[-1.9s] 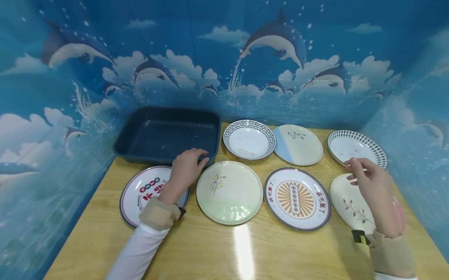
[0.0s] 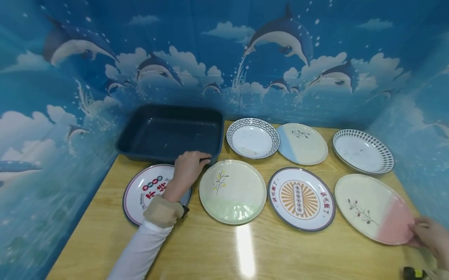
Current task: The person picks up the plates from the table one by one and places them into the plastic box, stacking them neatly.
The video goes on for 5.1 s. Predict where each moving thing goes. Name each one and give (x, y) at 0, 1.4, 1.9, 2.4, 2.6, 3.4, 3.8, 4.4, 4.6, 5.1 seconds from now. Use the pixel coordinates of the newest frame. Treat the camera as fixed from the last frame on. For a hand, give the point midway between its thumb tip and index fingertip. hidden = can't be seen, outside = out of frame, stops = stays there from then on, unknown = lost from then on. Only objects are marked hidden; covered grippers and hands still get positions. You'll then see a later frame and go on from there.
cream and pink plate: hidden hidden (379, 196) (352, 175) (336, 168) (276, 159) (259, 165) (252, 167) (249, 167) (239, 160)
left hand: (210, 158) (210, 158) (210, 158) (210, 158) (210, 158) (230, 156) (228, 164) (218, 162) (216, 161) (205, 158)

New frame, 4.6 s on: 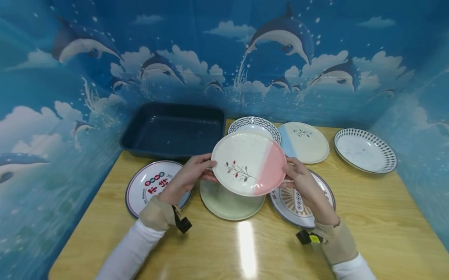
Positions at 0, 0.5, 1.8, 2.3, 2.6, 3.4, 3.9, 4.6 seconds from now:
cream and pink plate: (249, 164) (239, 157) (188, 128) (192, 133) (193, 133) (193, 137) stops
left hand: (217, 158) (206, 155) (163, 131) (169, 133) (170, 134) (169, 144) (168, 146) (169, 140)
right hand: (282, 160) (271, 152) (216, 140) stops

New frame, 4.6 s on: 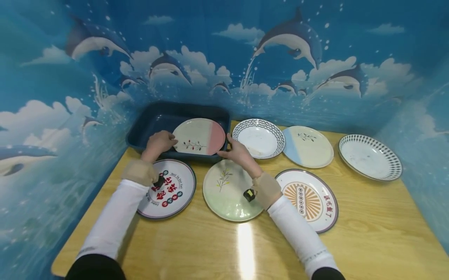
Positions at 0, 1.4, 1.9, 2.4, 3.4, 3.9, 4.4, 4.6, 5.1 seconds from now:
white plate with black diamond rim: (370, 157) (370, 157) (370, 157) (370, 156) hidden hidden hidden (317, 129) (277, 134)
left hand: (174, 139) (197, 155) (197, 155) (197, 154) (197, 154) (197, 153) (197, 153) (198, 153) (209, 145)
right hand: (222, 142) (399, 160) unknown

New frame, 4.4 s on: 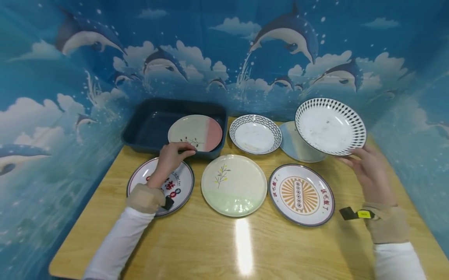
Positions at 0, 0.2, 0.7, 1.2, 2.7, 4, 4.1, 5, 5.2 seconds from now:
white plate with black diamond rim: hidden (314, 125) (274, 130) (249, 140) (224, 130) (191, 119) (191, 121) (194, 128) (195, 128)
left hand: (194, 150) (196, 150) (206, 142) (218, 144) (194, 136) (166, 125) (166, 126) stops

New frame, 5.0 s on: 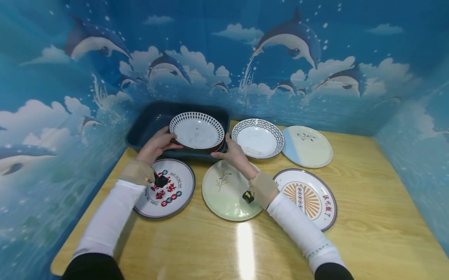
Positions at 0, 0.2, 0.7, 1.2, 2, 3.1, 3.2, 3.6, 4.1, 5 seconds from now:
cream and blue plate: (307, 147) (307, 147) (307, 147) (307, 147) (307, 147) (307, 147) (307, 147) (307, 147) (305, 147) (316, 151)
left hand: (170, 130) (171, 131) (176, 135) (177, 140) (173, 135) (197, 153) stops

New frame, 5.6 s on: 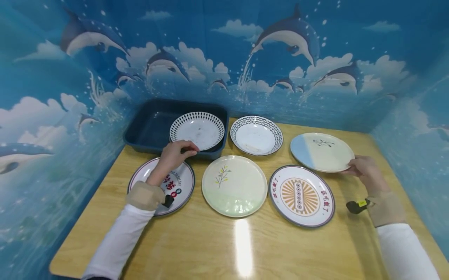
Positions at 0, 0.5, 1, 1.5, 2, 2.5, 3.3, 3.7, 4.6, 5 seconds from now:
cream and blue plate: (323, 152) (327, 149) (296, 140) (258, 151) (246, 156) (232, 141) (193, 122) (195, 127) (194, 130) (197, 130)
left hand: (196, 151) (196, 151) (212, 143) (224, 146) (213, 150) (199, 141) (166, 123) (167, 126) (168, 131) (173, 135)
right hand: (350, 160) (353, 158) (326, 146) (291, 149) (278, 152) (266, 133) (225, 137) stops

